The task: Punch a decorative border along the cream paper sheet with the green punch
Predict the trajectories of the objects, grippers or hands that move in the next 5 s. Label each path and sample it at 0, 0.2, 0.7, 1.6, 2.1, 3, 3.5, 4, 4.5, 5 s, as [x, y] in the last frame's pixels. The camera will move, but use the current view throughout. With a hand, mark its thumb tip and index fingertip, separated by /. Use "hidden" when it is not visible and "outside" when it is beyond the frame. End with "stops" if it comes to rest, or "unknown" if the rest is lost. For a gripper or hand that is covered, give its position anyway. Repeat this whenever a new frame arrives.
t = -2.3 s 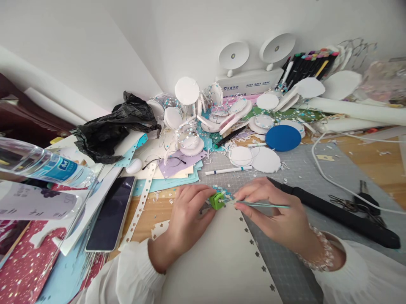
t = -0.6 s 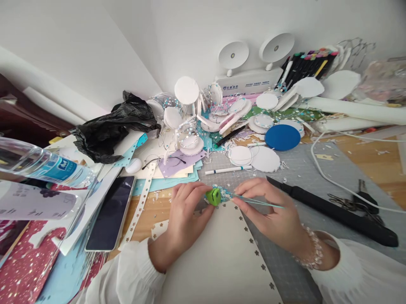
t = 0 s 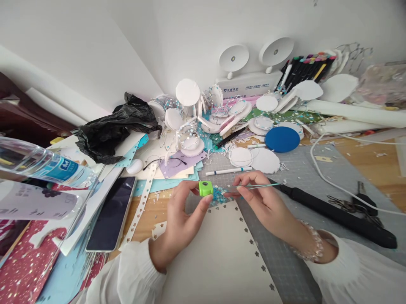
green craft punch: [206, 188] [203, 187] [211, 196] [239, 197] [236, 207] [248, 188] [236, 201] [236, 209] [233, 214] [235, 214]
cream paper sheet with punched border: [219, 262] [219, 262] [219, 262] [217, 263] [213, 269] [201, 275] [199, 267] [194, 275] stops
teal tweezers: [254, 187] [253, 185] [239, 176] [234, 183] stops
left hand: [207, 195]/[204, 191] [205, 193]/[203, 191] [212, 202]/[208, 198] [215, 219]/[208, 222] [209, 209]/[210, 218] [219, 208]/[217, 220] [217, 212]/[220, 217] stops
right hand: [241, 188]/[242, 189] [242, 187]/[241, 188] [242, 186]/[242, 175] [238, 197]/[230, 197] [233, 219]/[229, 207] [240, 195]/[238, 193] [233, 209]/[230, 205] [233, 222]/[228, 206] [232, 230]/[225, 209] [232, 223]/[231, 216]

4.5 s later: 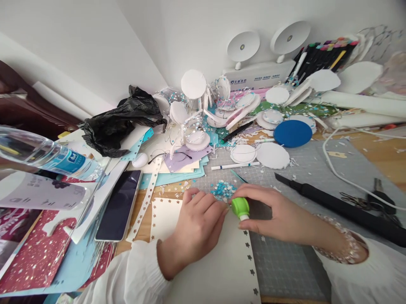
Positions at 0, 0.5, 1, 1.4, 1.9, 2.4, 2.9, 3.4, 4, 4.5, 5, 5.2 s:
green craft punch: [240, 208] [242, 208] [239, 209] [238, 205] [242, 187] [242, 186] [251, 176] [268, 171] stops
cream paper sheet with punched border: [202, 266] [202, 265] [206, 277] [216, 285] [213, 278] [209, 283] [213, 284] [229, 277] [242, 288] [242, 286] stops
left hand: [223, 209]/[226, 212] [224, 209]/[227, 212] [260, 233]/[236, 213] [256, 227]/[235, 210] [223, 218]/[214, 224] [223, 225]/[218, 233] [222, 224]/[223, 231] [237, 221]/[242, 217] [215, 222]/[222, 226] [213, 226]/[222, 223] [221, 235]/[221, 228] [218, 233]/[220, 228]
right hand: [239, 224]/[232, 203] [240, 217]/[238, 210] [243, 219]/[239, 214] [243, 217]/[241, 214] [248, 193]/[238, 199] [253, 187]/[234, 190] [255, 183]/[244, 178] [256, 192]/[247, 186] [250, 222]/[244, 224] [247, 225]/[238, 224] [247, 233]/[235, 223] [246, 232]/[236, 224]

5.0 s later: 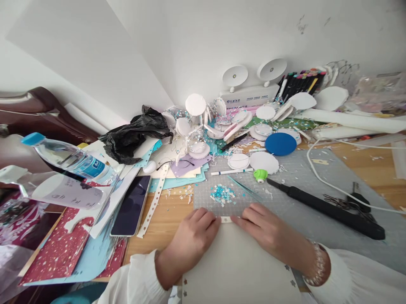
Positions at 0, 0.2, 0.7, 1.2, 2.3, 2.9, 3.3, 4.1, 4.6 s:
cream paper sheet with punched border: [235, 269] [234, 269] [234, 272] [237, 270] [232, 267] [220, 260] [219, 263] [220, 262] [219, 258]
left hand: [220, 227]/[220, 224] [217, 227]/[219, 223] [215, 244]/[223, 221] [231, 257]/[225, 218] [190, 232]/[204, 220] [185, 223]/[200, 210] [206, 233]/[212, 211] [227, 246]/[232, 217] [226, 247]/[229, 218]
right hand: [241, 226]/[232, 220] [241, 226]/[233, 221] [240, 237]/[229, 220] [242, 241]/[227, 223] [248, 243]/[232, 224] [272, 236]/[261, 219] [262, 234]/[249, 223] [263, 238]/[249, 229] [243, 230]/[232, 226]

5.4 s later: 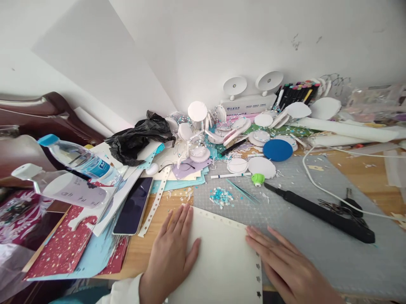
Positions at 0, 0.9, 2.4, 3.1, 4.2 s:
cream paper sheet with punched border: [218, 262] [212, 266] [199, 262] [197, 257] [199, 262]
long black craft knife: [321, 214] [321, 214] [314, 265] [306, 256] [288, 243]
left hand: [199, 239]/[196, 209] [203, 236]/[199, 209] [262, 293]/[248, 235] [259, 290]/[247, 234] [262, 291]/[243, 233]
right hand: [268, 260]/[246, 240] [272, 280]/[248, 254] [339, 281]/[289, 254] [329, 270]/[283, 248] [298, 250]/[265, 235]

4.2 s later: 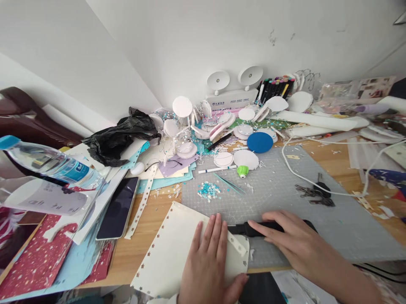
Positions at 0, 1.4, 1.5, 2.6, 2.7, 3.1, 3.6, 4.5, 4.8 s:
cream paper sheet with punched border: [189, 258] [192, 258] [192, 259] [190, 255] [190, 255] [190, 255] [190, 255] [202, 263] [201, 262]
long black craft knife: [270, 228] [248, 223] [244, 221] [241, 217] [242, 216] [242, 216] [242, 218] [244, 224] [233, 218]
left hand: [248, 276]/[229, 224] [220, 258]/[205, 212] [220, 258]/[204, 212] unknown
right hand: [278, 234]/[250, 224] [256, 226]/[230, 218] [249, 224]/[225, 216] [243, 225]/[226, 214] [243, 225]/[226, 214] [245, 224]/[225, 214] [249, 224]/[226, 215] [246, 231]/[221, 220] [235, 224]/[213, 213]

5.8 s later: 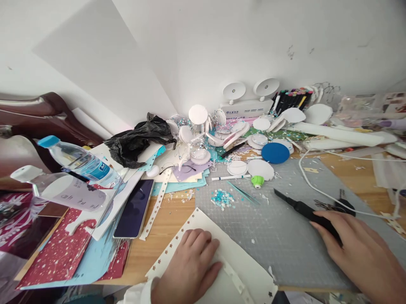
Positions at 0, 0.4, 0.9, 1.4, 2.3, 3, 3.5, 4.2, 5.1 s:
green craft punch: [258, 181] [258, 181] [258, 181] [258, 181] [247, 182] [231, 206] [230, 210] stops
cream paper sheet with punched border: [211, 266] [212, 270] [244, 280] [249, 272] [247, 246] [246, 249] [244, 253] [242, 250] [237, 255]
narrow punched cream paper strip: [233, 275] [253, 287] hidden hidden hidden hidden hidden hidden hidden
left hand: [218, 263]/[221, 248] [215, 253]/[216, 261] unknown
right hand: [315, 225]/[316, 214] [283, 273]/[283, 264] [287, 260]/[289, 271] [295, 254]/[299, 263] [246, 187]/[244, 177] [231, 214]/[225, 201] [227, 220]/[223, 207] [227, 216]/[227, 214] [224, 215]/[225, 213]

